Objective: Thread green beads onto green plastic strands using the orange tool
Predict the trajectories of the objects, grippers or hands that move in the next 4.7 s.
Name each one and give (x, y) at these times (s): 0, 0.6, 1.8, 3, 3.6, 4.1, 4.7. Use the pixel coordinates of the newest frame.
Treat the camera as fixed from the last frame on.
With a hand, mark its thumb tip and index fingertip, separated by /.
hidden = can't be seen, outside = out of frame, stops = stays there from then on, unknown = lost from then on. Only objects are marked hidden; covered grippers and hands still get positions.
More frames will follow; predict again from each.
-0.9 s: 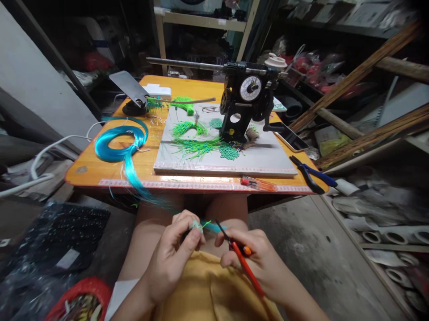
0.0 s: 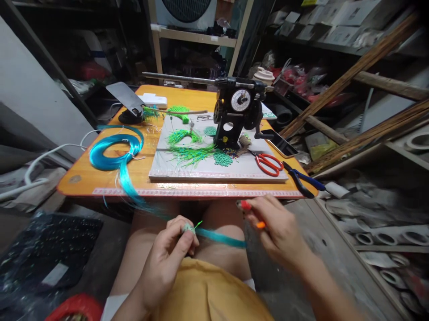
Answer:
orange-red lighter: (245, 206) (221, 241) (216, 242) (252, 189) stops
orange needle tool: (259, 225) hidden hidden (234, 263) (237, 244) (234, 246) (229, 246)
green plastic strand: (197, 226) (203, 234) (204, 237) (203, 242) (207, 246) (203, 244) (204, 241)
left hand: (192, 228)/(193, 252) (198, 238)/(196, 260) (198, 238)/(201, 258) (206, 245)/(204, 268) (201, 248)/(204, 241) (202, 243)/(202, 249) (199, 239)/(198, 243)
right hand: (249, 213)/(239, 209) (219, 214)/(211, 249) (215, 217)/(205, 253) (227, 245)/(208, 233) (214, 247)/(217, 256) (209, 245)/(209, 256) (210, 243)/(206, 251)

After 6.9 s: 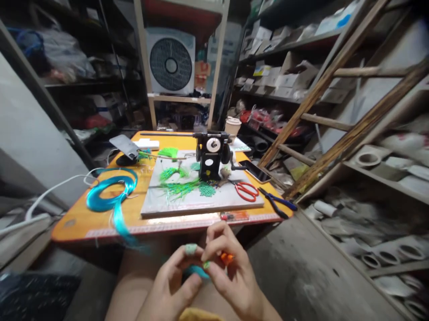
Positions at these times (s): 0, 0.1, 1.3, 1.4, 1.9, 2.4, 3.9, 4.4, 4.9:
orange needle tool: (227, 258) (225, 261) (227, 272) (233, 260) (229, 237) (222, 234) (221, 240) stops
green plastic strand: (206, 266) (206, 271) (195, 256) (195, 248) (200, 223) (190, 224) (191, 224) (193, 227) (195, 230)
left hand: (211, 286)/(210, 270) (208, 270)/(206, 268) (184, 259)/(184, 267) (182, 254)/(182, 259) (187, 225)/(191, 226) (174, 223)/(174, 231) (170, 224)/(177, 227) unknown
right hand: (206, 267)/(204, 264) (205, 270)/(203, 266) (206, 258)/(200, 251) (210, 251)/(205, 244) (214, 229)/(208, 223) (209, 226)/(204, 221) (211, 229)/(201, 220) unknown

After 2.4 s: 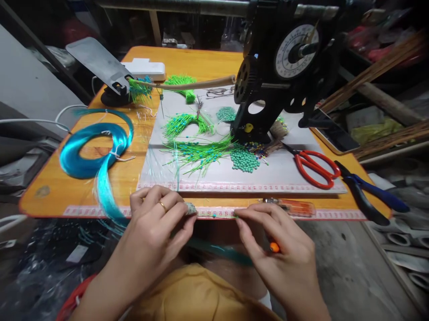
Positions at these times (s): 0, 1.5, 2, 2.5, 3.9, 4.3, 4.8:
orange needle tool: (274, 247) (267, 251) (283, 277) outside outside hidden hidden
green plastic strand: (214, 215) (215, 214) (221, 229) (232, 256) (223, 287) (231, 291) (235, 138)
left hand: (189, 212)/(188, 225) (182, 212)/(193, 216) unknown

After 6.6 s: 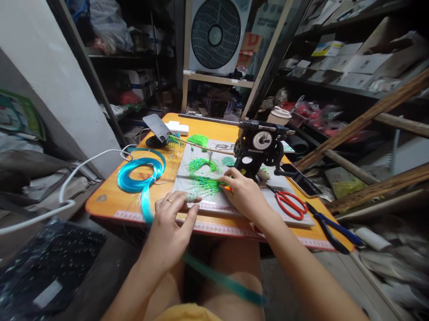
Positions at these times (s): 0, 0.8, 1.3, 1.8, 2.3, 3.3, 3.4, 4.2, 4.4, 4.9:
orange needle tool: (228, 189) (279, 233) (268, 285) (284, 305) (298, 312) (256, 320) (256, 319) (270, 319) outside (238, 317)
green plastic strand: (216, 183) (238, 202) (240, 260) (266, 275) (269, 275) (240, 275) (239, 275) (257, 270) (254, 289) (227, 293)
left hand: (194, 206)/(199, 205) (220, 211)/(219, 221) (224, 254)/(224, 264) (225, 269)/(229, 283) (227, 290)/(226, 269) (227, 284)/(231, 300) (228, 286)/(232, 301) (165, 281)/(161, 276) (174, 267)/(169, 266) (171, 272)/(174, 273)
right hand: (228, 185)/(221, 185) (256, 206)/(246, 203) (236, 261)/(232, 246) (252, 271)/(239, 268) (263, 273)/(253, 270) (245, 278)/(236, 283) (245, 279)/(236, 285) (256, 287)/(253, 290) (250, 292)/(247, 293) (207, 301)/(207, 316)

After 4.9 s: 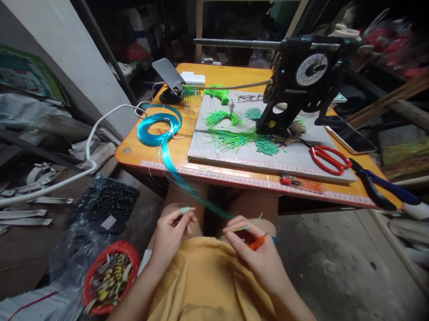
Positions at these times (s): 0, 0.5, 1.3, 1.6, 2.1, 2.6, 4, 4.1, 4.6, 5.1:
orange needle tool: (257, 243) (252, 250) (282, 265) (282, 249) (278, 244) (319, 232) (285, 240) stops
green plastic strand: (247, 226) (246, 224) (260, 226) (260, 214) (254, 209) (302, 203) (278, 210) stops
left hand: (194, 211)/(196, 212) (186, 213)/(184, 221) (233, 243)/(245, 251) (225, 230)/(233, 228) (231, 223)/(234, 233) (229, 212)/(236, 215) (264, 221)/(251, 227) (263, 222)/(252, 228) (259, 222)/(249, 230) (263, 221)/(249, 228)
right hand: (227, 230)/(227, 240) (226, 242)/(228, 250) (245, 252)/(243, 260) (245, 239)/(246, 249) (248, 234)/(249, 244) (282, 207)/(278, 212) (271, 213)/(265, 218) (270, 213)/(264, 218) (268, 215)/(261, 221) (268, 215)/(260, 221)

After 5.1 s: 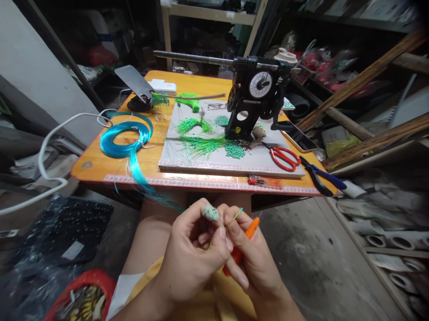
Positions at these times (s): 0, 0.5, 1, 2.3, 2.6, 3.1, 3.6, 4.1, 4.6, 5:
orange needle tool: (243, 243) (261, 237) (256, 236) (255, 241) (256, 247) (262, 242) (268, 240) (260, 245) (259, 245) (269, 241)
green plastic strand: (238, 213) (247, 224) (248, 215) (241, 225) (232, 229) (236, 227) (242, 224) (244, 230) (250, 228) (260, 219)
left hand: (228, 226)/(217, 235) (218, 224)/(224, 227) (210, 226)/(209, 232) (215, 228)/(212, 232) (234, 233)/(232, 238) (225, 235)/(223, 238) (222, 236)/(223, 227) (232, 235)/(230, 239) (228, 234)/(224, 242) (212, 230)/(212, 235)
right hand: (230, 220)/(225, 226) (229, 223)/(228, 228) (223, 223)/(221, 226) (246, 214)/(224, 206) (236, 222)/(214, 210) (235, 222)/(218, 215) (241, 219)/(225, 214) (238, 222)/(218, 212) (232, 230)/(222, 209) (242, 220)/(228, 215)

